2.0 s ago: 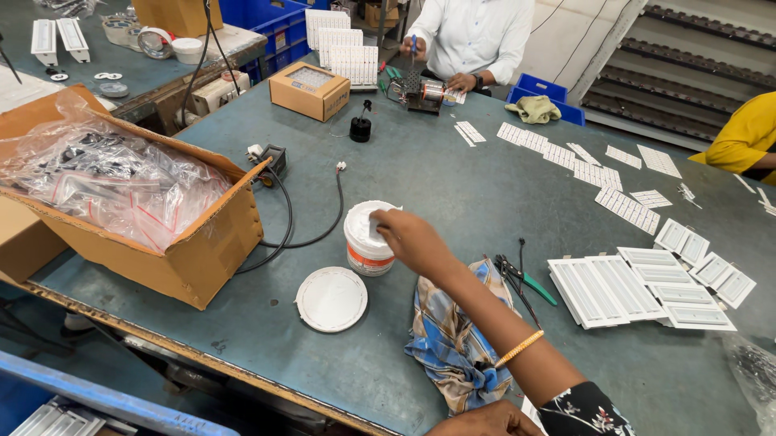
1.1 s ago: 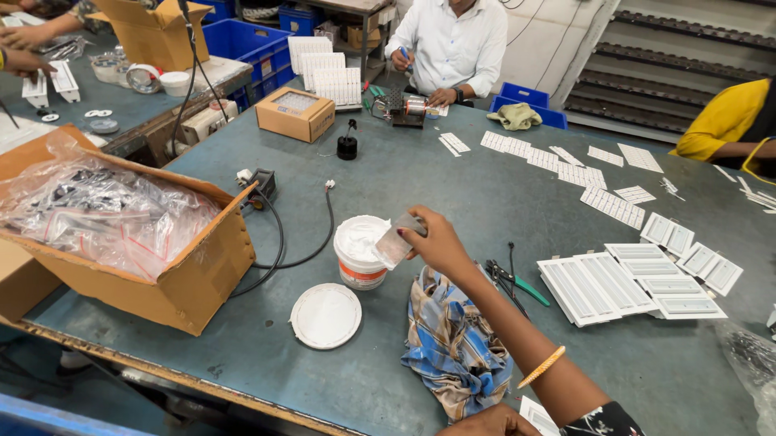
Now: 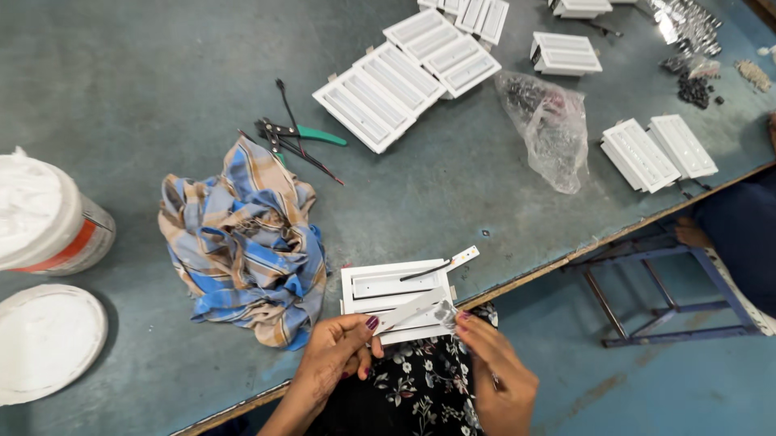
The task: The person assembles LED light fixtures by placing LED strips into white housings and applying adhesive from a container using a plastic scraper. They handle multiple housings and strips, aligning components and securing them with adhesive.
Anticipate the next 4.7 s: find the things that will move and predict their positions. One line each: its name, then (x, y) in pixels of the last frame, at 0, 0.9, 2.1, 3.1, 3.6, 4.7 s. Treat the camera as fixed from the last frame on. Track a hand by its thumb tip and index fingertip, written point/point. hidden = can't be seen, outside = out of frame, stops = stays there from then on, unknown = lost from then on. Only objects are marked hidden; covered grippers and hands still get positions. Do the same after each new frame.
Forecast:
grey plastic scraper: (446, 315) (417, 328) (423, 331) (420, 329) (438, 316) (439, 308)
white LED strip with wire: (406, 311) (393, 332) (400, 325) (398, 325) (404, 318) (402, 318)
right hand: (477, 347)/(462, 327) (434, 362)/(420, 339) (447, 360)/(428, 336) (446, 353)/(424, 331) (468, 339)/(445, 319) (468, 330)/(446, 311)

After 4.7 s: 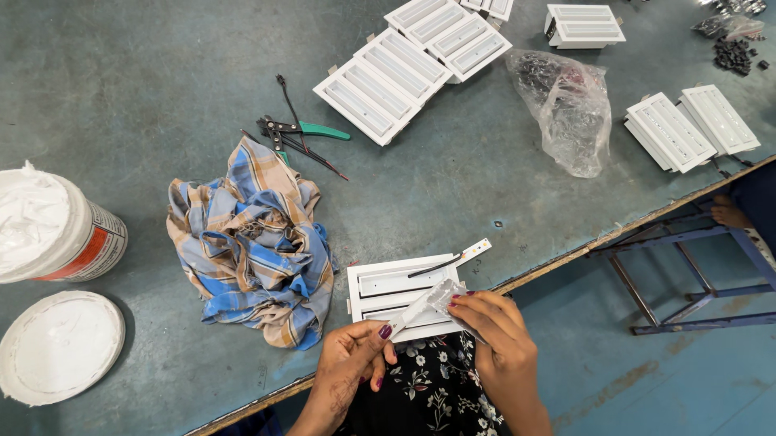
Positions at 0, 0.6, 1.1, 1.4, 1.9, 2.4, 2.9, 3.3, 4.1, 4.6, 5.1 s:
grey plastic scraper: (449, 300) (453, 307) (450, 315) (440, 312) (436, 331) (420, 337) (423, 342) (437, 341) (434, 335) (445, 330) (443, 333)
left hand: (383, 329)/(392, 348) (381, 328)/(393, 345) (383, 330)/(396, 342) (386, 331)/(398, 346) (388, 329)/(405, 353) (390, 332)/(404, 356) (390, 333)/(412, 344) (390, 333)/(411, 346) (391, 333)/(411, 340) (389, 328)/(405, 350) (389, 330)/(406, 350)
right hand: (480, 322)/(456, 303) (484, 332)/(463, 312) (481, 344)/(455, 318) (469, 339)/(445, 315) (462, 353)/(446, 336) (443, 360)/(427, 343) (445, 368)/(429, 353) (460, 360)/(446, 346) (463, 358)/(442, 340) (472, 348)/(447, 331) (475, 353)/(452, 334)

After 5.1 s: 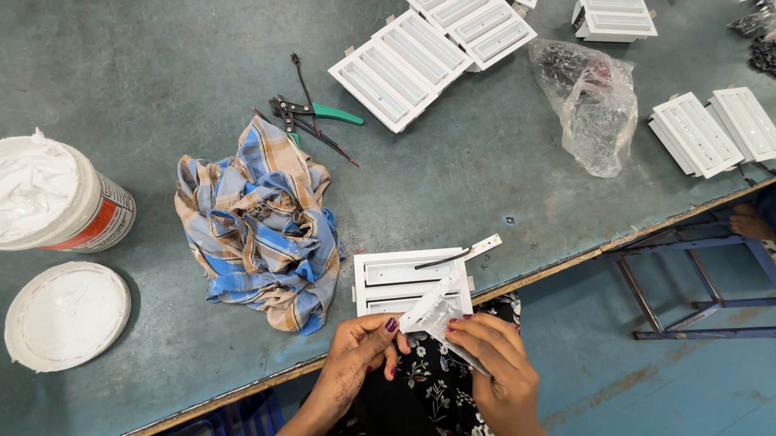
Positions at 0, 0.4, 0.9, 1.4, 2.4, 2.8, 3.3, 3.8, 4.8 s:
grey plastic scraper: (446, 327) (452, 298) (460, 289) (466, 301) (430, 323) (411, 304) (58, 381) (85, 341) (108, 346)
white LED strip with wire: (427, 302) (422, 305) (422, 303) (423, 298) (431, 295) (434, 290) (437, 283) (432, 293) (428, 293)
left hand: (391, 320)/(407, 341) (391, 318)/(405, 342) (389, 316)/(402, 341) (388, 314)/(401, 343) (391, 316)/(408, 335) (398, 312)/(411, 331) (404, 302)/(418, 309) (409, 303)/(428, 318) (391, 309)/(409, 310)
right hand: (477, 349)/(455, 328) (479, 318)/(463, 301) (488, 314)/(468, 294) (490, 326)/(477, 307) (454, 348)/(439, 330) (442, 337)/(430, 315) (106, 412)/(29, 402) (87, 373)/(22, 341) (474, 257)/(461, 270)

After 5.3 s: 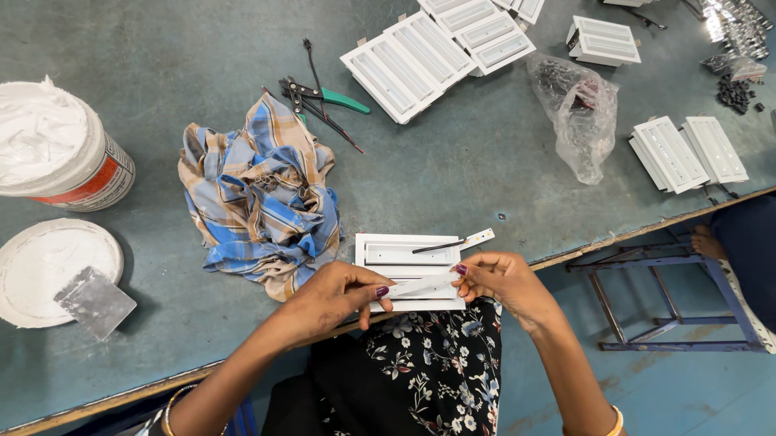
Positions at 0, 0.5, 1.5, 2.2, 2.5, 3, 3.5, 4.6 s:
left hand: (385, 291)/(394, 293) (384, 301)/(387, 292) (376, 301)/(384, 286) (376, 293)/(375, 290) (374, 283)/(377, 285) (385, 308)/(386, 294) (385, 316)/(389, 291) (393, 313)/(406, 293)
right hand: (465, 266)/(456, 273) (466, 285)/(457, 283) (459, 296)/(451, 282) (452, 293)/(452, 283) (452, 291)/(455, 286) (448, 291)/(454, 288) (467, 301)/(448, 284) (456, 304)/(443, 286)

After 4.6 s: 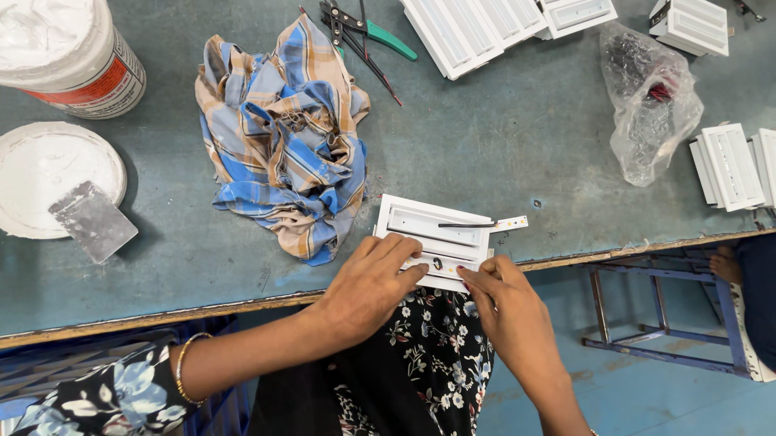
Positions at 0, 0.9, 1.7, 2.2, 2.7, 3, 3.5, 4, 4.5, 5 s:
white two-slot light housing: (433, 242) (433, 242) (433, 242) (433, 242) (437, 238) (441, 232) (426, 259) (419, 270) (417, 270) (429, 269)
white LED strip with wire: (436, 265) (438, 265) (438, 265) (444, 269) (451, 259) (455, 248) (441, 282) (431, 294) stops
white LED strip with wire: (509, 224) (509, 224) (509, 224) (509, 224) (506, 219) (507, 219) (507, 259) (506, 268) (505, 268) (519, 265)
left hand: (404, 286)/(422, 268) (409, 294)/(424, 273) (409, 293)/(427, 266) (415, 288)/(426, 271) (420, 277)/(433, 264) (429, 259)/(437, 244) (397, 304)/(425, 280) (393, 315)/(417, 288) (393, 314)/(419, 287) (395, 306)/(414, 282)
right hand: (470, 288)/(460, 267) (451, 274)/(466, 244) (449, 270)/(457, 241) (461, 257)/(469, 242) (459, 306)/(442, 300) (431, 292)/(417, 311) (419, 306)/(413, 318) (417, 304)/(416, 288) (410, 311)/(405, 311) (487, 335)/(485, 314)

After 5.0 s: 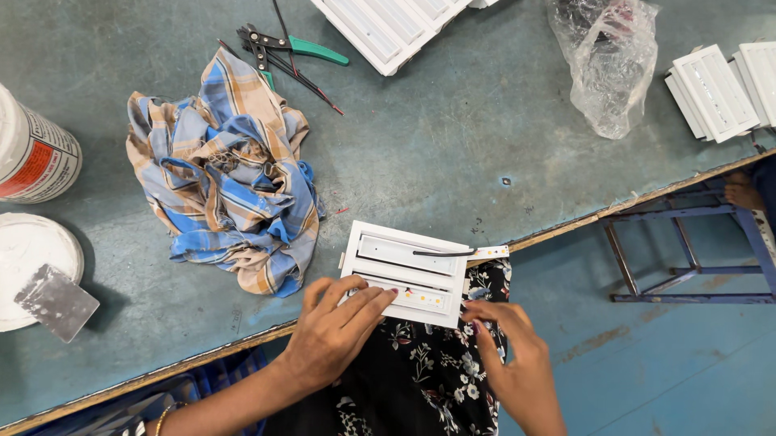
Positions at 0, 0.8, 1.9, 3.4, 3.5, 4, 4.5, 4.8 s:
white two-slot light housing: (404, 274) (405, 270) (400, 270) (400, 243) (400, 239) (401, 221) stops
white LED strip with wire: (406, 294) (406, 291) (398, 290) (396, 226) (395, 222) (401, 203) (412, 198) (412, 198)
white LED strip with wire: (489, 253) (488, 255) (493, 261) (447, 309) (446, 303) (442, 283) (445, 279) (447, 274)
left hand: (378, 317)/(390, 291) (377, 315)/(387, 278) (371, 276)/(344, 225) (431, 225)/(423, 221) (435, 220)/(425, 213) (437, 197)/(424, 188) (414, 240)/(420, 150) (383, 277)/(418, 177)
right hand: (479, 327)/(473, 306) (479, 302)/(484, 292) (444, 304)/(462, 291) (465, 300)/(478, 262) (465, 294)/(478, 256) (470, 276)/(474, 244) (474, 273)/(481, 241) (476, 272)/(485, 238)

